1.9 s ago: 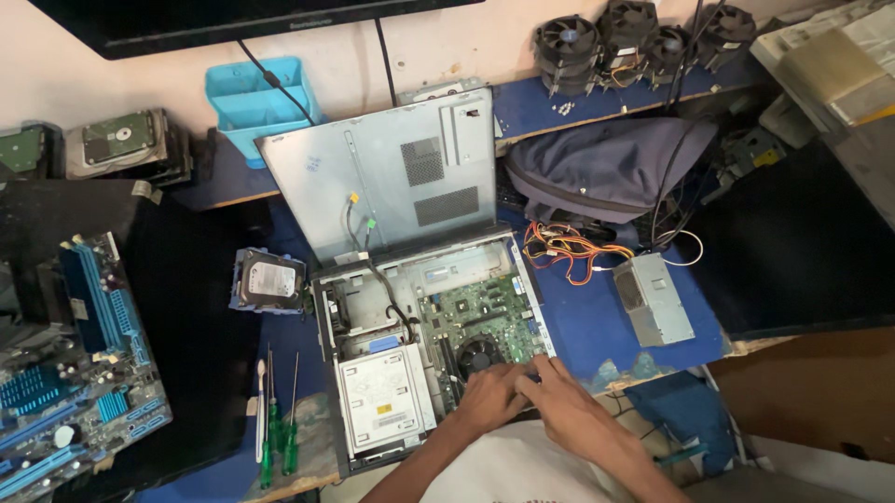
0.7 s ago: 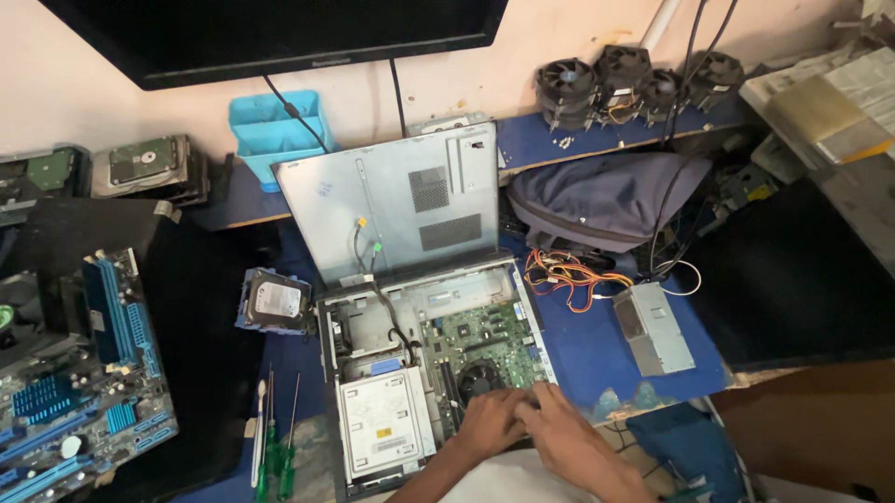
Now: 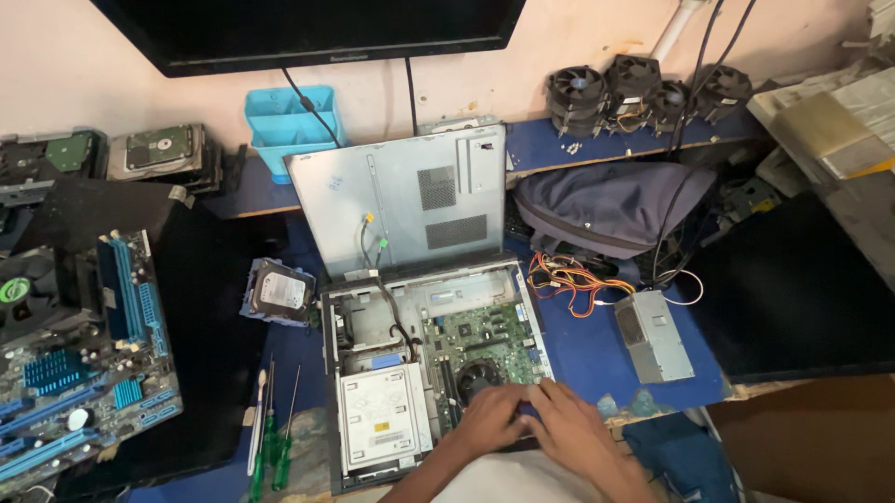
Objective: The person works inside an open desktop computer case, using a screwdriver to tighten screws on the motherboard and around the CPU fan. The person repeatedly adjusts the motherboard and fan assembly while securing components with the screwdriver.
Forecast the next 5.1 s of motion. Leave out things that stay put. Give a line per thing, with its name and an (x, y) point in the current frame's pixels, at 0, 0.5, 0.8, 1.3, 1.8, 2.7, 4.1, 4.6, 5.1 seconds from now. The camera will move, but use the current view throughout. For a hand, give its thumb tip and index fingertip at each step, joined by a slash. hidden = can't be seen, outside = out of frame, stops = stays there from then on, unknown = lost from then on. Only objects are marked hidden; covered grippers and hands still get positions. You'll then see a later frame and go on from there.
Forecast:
blue and red handled screwdriver: (527, 407) (529, 403) (529, 403) (532, 399) (527, 405) (521, 411) (543, 362) (502, 340) (513, 349)
left hand: (525, 419)/(532, 394) (525, 413)/(522, 387) (522, 417)/(535, 388) (528, 414)/(529, 387) (520, 418)/(520, 392) (517, 424)/(511, 398) (484, 425)/(461, 365) (490, 413)/(469, 357) (511, 358)/(512, 337)
right hand: (529, 416)/(534, 389) (518, 413)/(538, 383) (527, 415)/(541, 393) (526, 407)/(548, 392) (528, 421)/(536, 393) (518, 423)/(523, 392) (543, 369)/(559, 353) (498, 353)/(495, 329) (510, 355)/(513, 328)

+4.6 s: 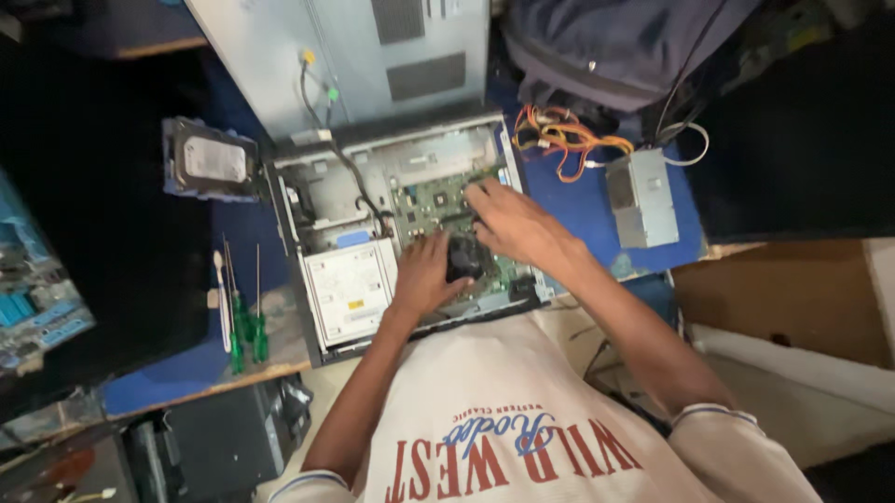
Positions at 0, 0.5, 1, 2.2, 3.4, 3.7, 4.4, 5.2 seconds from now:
left hand: (467, 283)/(445, 228) (491, 229)/(492, 207) (491, 237)/(492, 209) (488, 232)/(488, 211) (485, 238)/(489, 212) (491, 237)/(487, 213) (492, 231)/(485, 218) (489, 234)/(485, 209)
right hand: (477, 228)/(474, 201) (490, 229)/(494, 199) (495, 242)/(491, 218) (485, 224)/(497, 200) (478, 234)/(497, 207) (494, 245)/(482, 210) (506, 242)/(487, 212) (489, 234)/(494, 206)

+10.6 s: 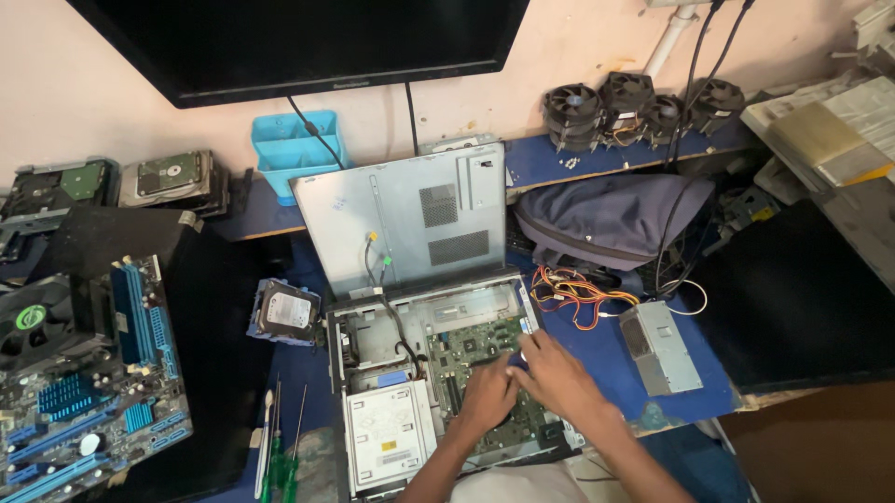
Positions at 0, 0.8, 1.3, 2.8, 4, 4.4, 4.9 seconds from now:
left hand: (517, 377)/(513, 360) (517, 376)/(514, 359) (518, 376)/(511, 350) (518, 378)/(511, 364) (511, 371)/(504, 354) (517, 376)/(523, 344) (515, 364)/(510, 346)

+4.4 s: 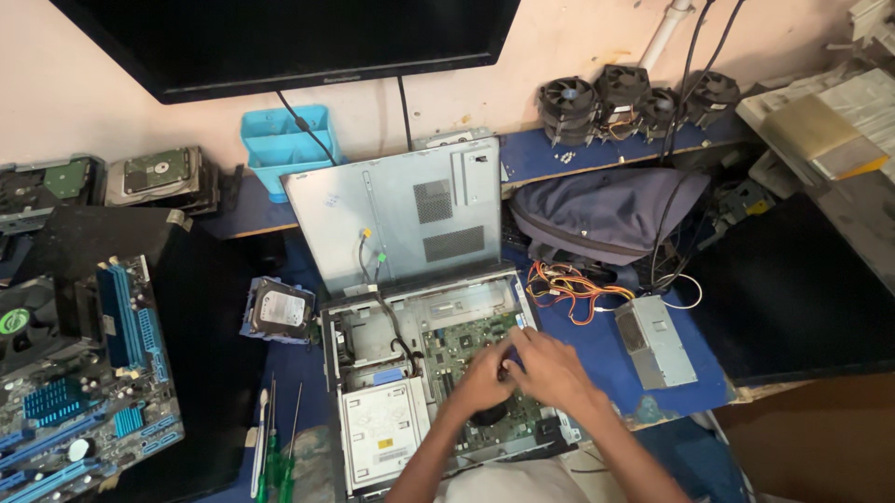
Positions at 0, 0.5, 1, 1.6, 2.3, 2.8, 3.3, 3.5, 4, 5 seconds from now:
blue and red handled screwdriver: (510, 358) (511, 352) (526, 333) (487, 353) (479, 350) (479, 349) (478, 355) (472, 357) (468, 350) (467, 368)
left hand: (513, 372)/(519, 340) (512, 360)/(506, 342) (406, 403)/(399, 398) (416, 415)/(408, 407) (419, 415)/(412, 406) (420, 416)/(413, 405) (418, 418)/(413, 407) (419, 419)/(414, 408) (473, 374)/(463, 344) (473, 381)/(469, 369)
right hand: (509, 365)/(517, 342) (503, 351)/(524, 334) (520, 343)/(535, 316) (485, 362)/(495, 328) (477, 360)/(481, 327) (477, 359)/(482, 326) (477, 365)/(481, 335) (473, 369)/(472, 339) (469, 364)/(460, 336) (456, 369)/(477, 351)

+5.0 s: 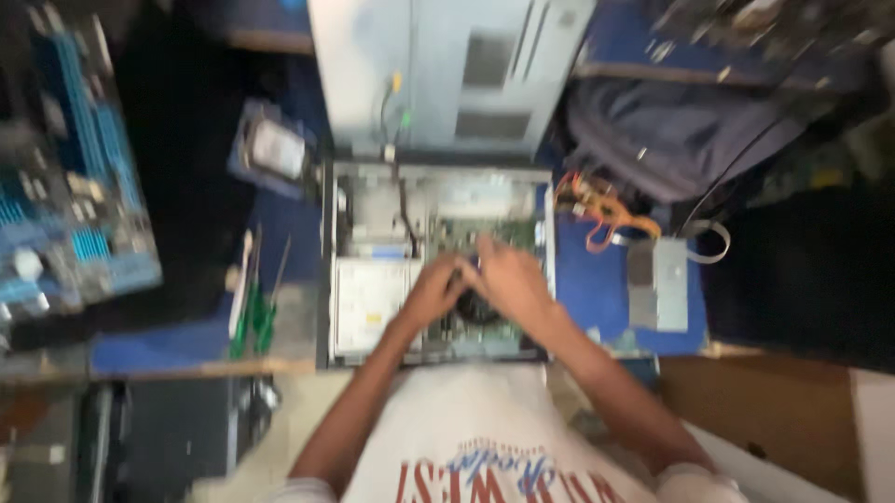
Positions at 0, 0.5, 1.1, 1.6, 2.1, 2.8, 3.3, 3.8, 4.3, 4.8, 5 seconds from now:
left hand: (471, 279)/(470, 266) (465, 275)/(465, 249) (467, 274)/(471, 244) (469, 277)/(467, 254) (465, 273)/(464, 254) (465, 276)/(464, 251) (464, 281)/(465, 249) (466, 279)/(459, 266) stops
right hand: (461, 265)/(486, 251) (461, 268)/(479, 247) (455, 274)/(472, 246) (479, 284)/(470, 261) (456, 277)/(464, 257) (456, 267)/(475, 257) (461, 282)/(474, 253) (467, 281)/(464, 263) (450, 278)/(470, 259) (468, 287)/(457, 265) (455, 285)/(463, 262)

